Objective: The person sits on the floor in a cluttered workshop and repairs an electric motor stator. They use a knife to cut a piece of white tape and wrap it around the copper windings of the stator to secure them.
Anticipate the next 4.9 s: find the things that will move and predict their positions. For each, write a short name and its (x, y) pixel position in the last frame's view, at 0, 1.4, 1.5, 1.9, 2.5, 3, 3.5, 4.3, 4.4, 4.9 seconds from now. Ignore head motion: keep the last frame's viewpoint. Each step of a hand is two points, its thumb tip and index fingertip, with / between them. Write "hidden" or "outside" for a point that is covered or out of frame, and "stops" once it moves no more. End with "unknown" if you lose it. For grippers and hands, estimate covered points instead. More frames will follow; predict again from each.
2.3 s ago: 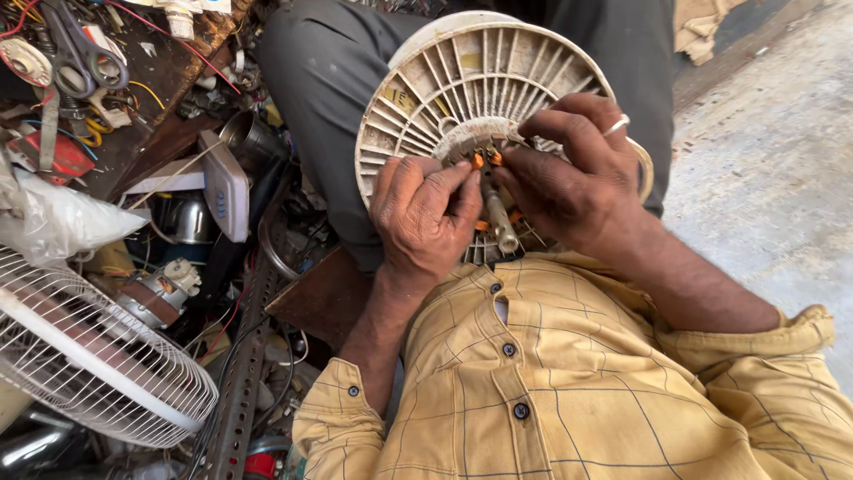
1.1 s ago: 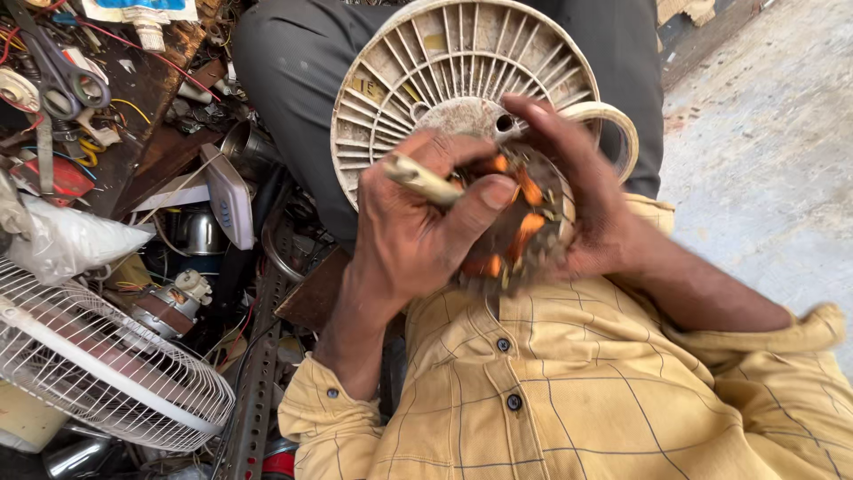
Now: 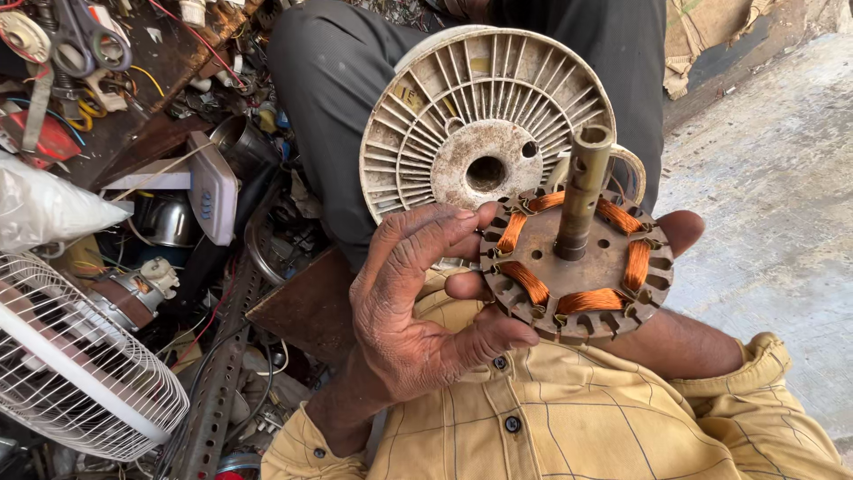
motor stator with copper windings: (574, 257) (543, 257) (535, 253) (517, 254) (518, 221) (502, 182) (492, 222) (503, 211) (507, 204) (512, 202)
left hand: (527, 348)/(470, 218) (476, 307)/(478, 272) (492, 316)/(493, 287) (485, 289)/(490, 279) (491, 265)/(456, 216) (480, 187)/(486, 128) (461, 234)/(481, 175) (483, 260)/(510, 209) (496, 258)/(515, 205) (507, 246)/(519, 203)
right hand: (658, 256)/(503, 180) (598, 338)/(530, 167) (590, 332)/(525, 166) (586, 299)/(497, 184) (608, 192)/(482, 178) (535, 229)/(565, 160) (529, 222)/(512, 211) (535, 227)/(538, 200) (540, 222)/(539, 197) (543, 212)/(531, 184)

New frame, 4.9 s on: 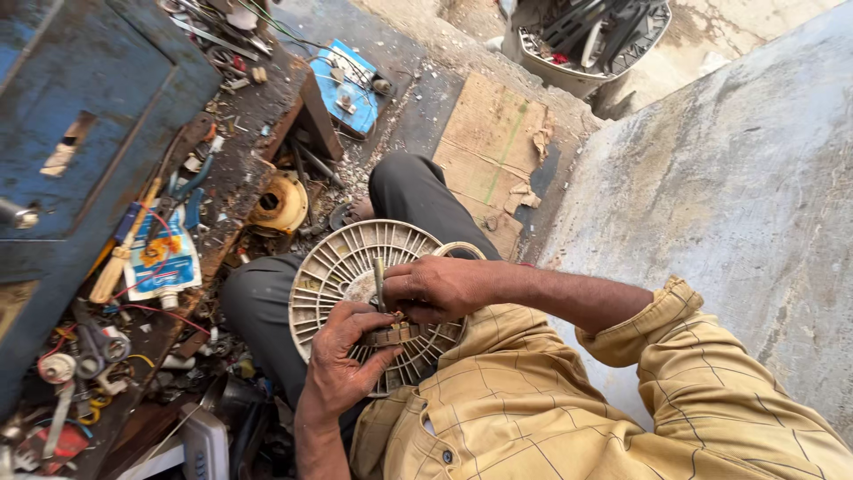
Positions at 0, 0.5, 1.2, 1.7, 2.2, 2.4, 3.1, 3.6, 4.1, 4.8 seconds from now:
motor stator with copper windings: (388, 321) (384, 326) (374, 315) (366, 308) (365, 313) (363, 307) (370, 310) (367, 307) (366, 309) (362, 336)
roll of white tape: (460, 260) (460, 260) (460, 260) (460, 260) (460, 260) (460, 260) (460, 260) (444, 273) (441, 268) hidden
left hand: (402, 352)/(391, 320) (399, 356)/(388, 322) (413, 351)/(388, 330) (400, 329)/(393, 323) (384, 331)/(376, 323) (377, 321)/(370, 314) (370, 316)/(357, 320) (364, 310)/(352, 316) (348, 316)/(338, 308) (391, 374)/(311, 342)
right hand: (412, 318)/(393, 305) (394, 286)/(384, 268) (376, 312)/(367, 295) (368, 308)/(358, 290) (368, 312)/(361, 293) (363, 306)/(356, 290) (423, 246)/(423, 136) (438, 322)/(408, 242) (367, 295)/(350, 264) (365, 260)/(363, 265)

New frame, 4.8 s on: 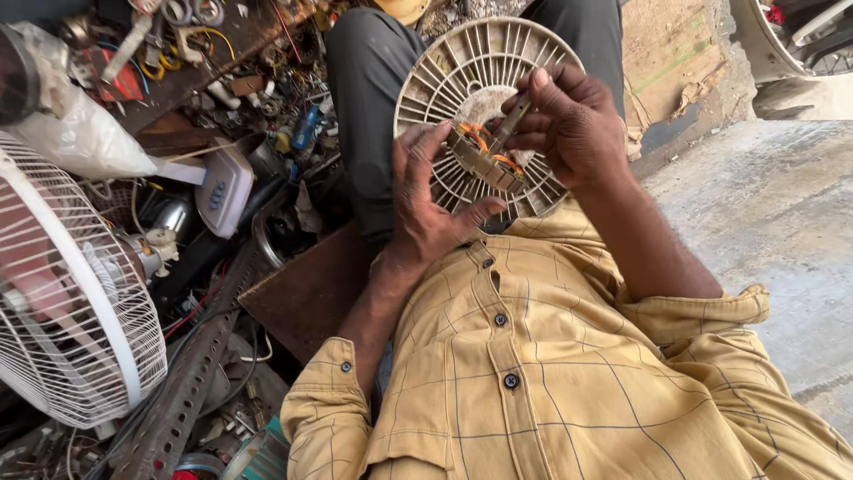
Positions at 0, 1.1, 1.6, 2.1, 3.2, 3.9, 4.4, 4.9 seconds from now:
motor stator with copper windings: (488, 155) (502, 144) (502, 144) (502, 144) (502, 144) (500, 151) (498, 154) (496, 159)
roll of white tape: hidden (584, 152) (575, 88) (572, 101) (556, 94) (552, 104) (554, 109) (559, 113)
left hand: (503, 206)/(445, 123) (460, 146)/(441, 105) (531, 103)/(527, 81) (510, 117)/(506, 110) (491, 223)/(486, 109) (503, 118)/(517, 90) (483, 124)/(503, 102) (494, 199)/(501, 112)
right hand: (540, 75)/(527, 82) (560, 195)/(614, 101) (556, 149)/(557, 45) (583, 158)/(524, 110) (551, 153)/(516, 118) (539, 159)/(509, 114) (547, 160)/(515, 124) (549, 165)/(514, 122)

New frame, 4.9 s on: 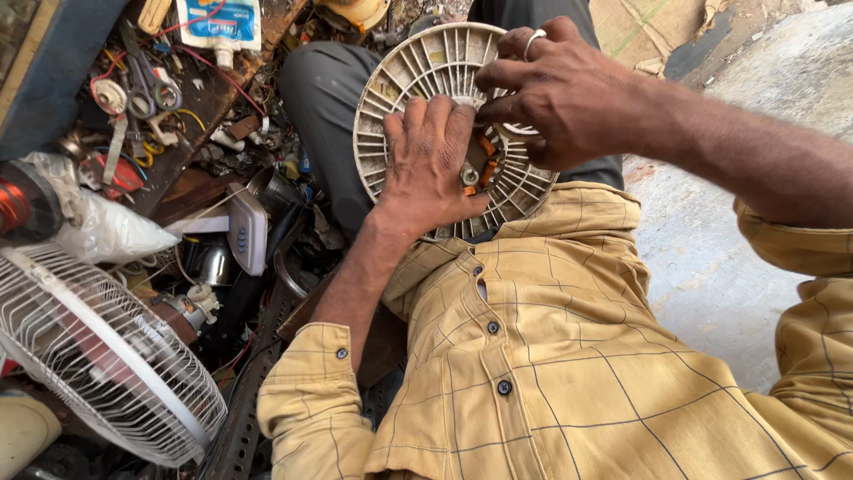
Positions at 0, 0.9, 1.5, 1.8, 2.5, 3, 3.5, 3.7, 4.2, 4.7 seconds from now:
roll of white tape: (522, 100) (507, 94) (506, 94) (517, 93) (523, 92) (525, 88) (513, 80) (514, 80) (512, 59) (515, 73)
left hand: (483, 196)/(465, 111) (488, 222)/(462, 98) (500, 197)/(455, 93) (508, 187)/(459, 111) (491, 201)/(482, 86) (502, 200)/(478, 89) (505, 194)/(469, 98) (507, 171)/(465, 95) (494, 182)/(456, 92) (464, 183)/(459, 98)
right hand: (530, 152)/(481, 117) (518, 145)/(474, 113) (489, 145)/(466, 110) (529, 148)/(475, 108) (535, 143)/(487, 100) (544, 141)/(492, 100) (523, 139)/(479, 92) (531, 137)/(473, 92) (502, 149)/(491, 123) (528, 137)/(477, 78)

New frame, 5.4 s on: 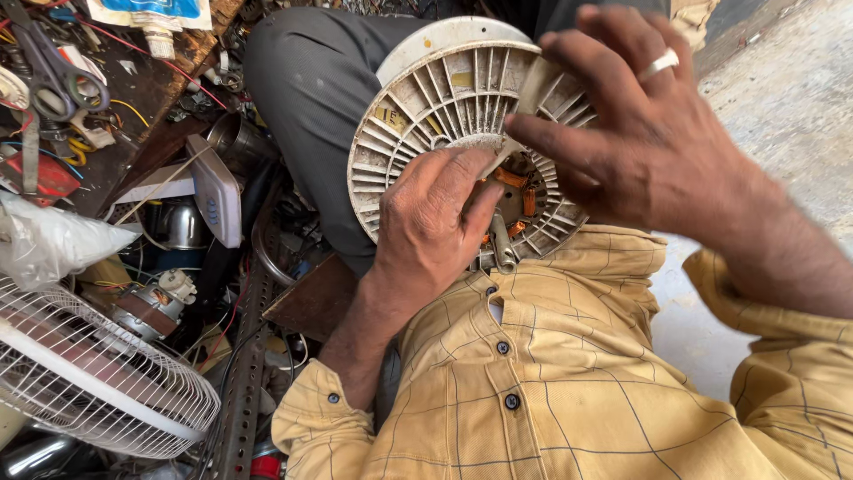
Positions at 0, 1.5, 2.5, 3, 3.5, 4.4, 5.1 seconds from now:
motor stator with copper windings: (503, 203) (494, 209) (497, 175) (492, 198) (488, 206) stops
roll of white tape: (553, 107) (487, 40) stops
blue-handled screwdriver: hidden hidden hidden hidden hidden (451, 235) (477, 186)
left hand: (494, 194)/(486, 148) (483, 189)/(450, 137) (151, 40)/(104, 5) unknown
right hand: (555, 171)/(505, 129) (499, 196)/(502, 164) (516, 141)/(518, 125) (506, 178)/(514, 165) (489, 189)/(495, 173) (480, 193)/(489, 178) (481, 195)/(490, 178)

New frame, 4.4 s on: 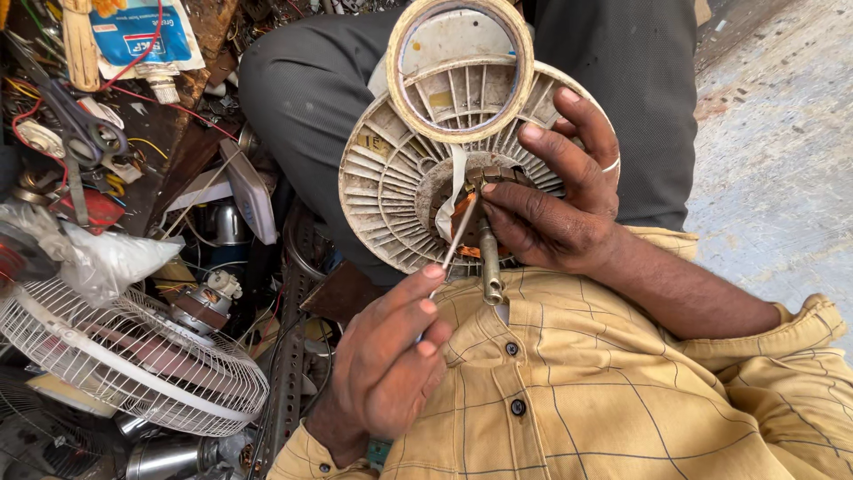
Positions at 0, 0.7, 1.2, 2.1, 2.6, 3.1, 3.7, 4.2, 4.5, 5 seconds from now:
roll of white tape: (460, 67) (460, 67) (460, 67) (460, 67) (465, 49) (473, 47) (469, 59) (469, 59) (469, 59) (495, 69)
blue-handled screwdriver: (446, 260) (466, 215) (461, 280) (359, 389) (60, 78) (48, 80) (27, 84) stops
left hand: (452, 321)/(427, 331) (471, 281)/(458, 274) (499, 324)/(493, 250) (360, 425)/(415, 319) (80, 108)/(57, 85) (6, 72)/outside (468, 193)/(416, 154) (459, 185)/(409, 145) (460, 183)/(418, 145) (466, 187)/(435, 147)
right hand: (483, 206)/(491, 190) (484, 206)/(492, 189) (482, 217)/(504, 186) (489, 189)/(495, 162) (557, 109)/(535, 52) (553, 118)/(452, 76) (552, 101)/(524, 31) (507, 230)/(510, 212) (515, 247)/(497, 224) (521, 106)/(458, 98)

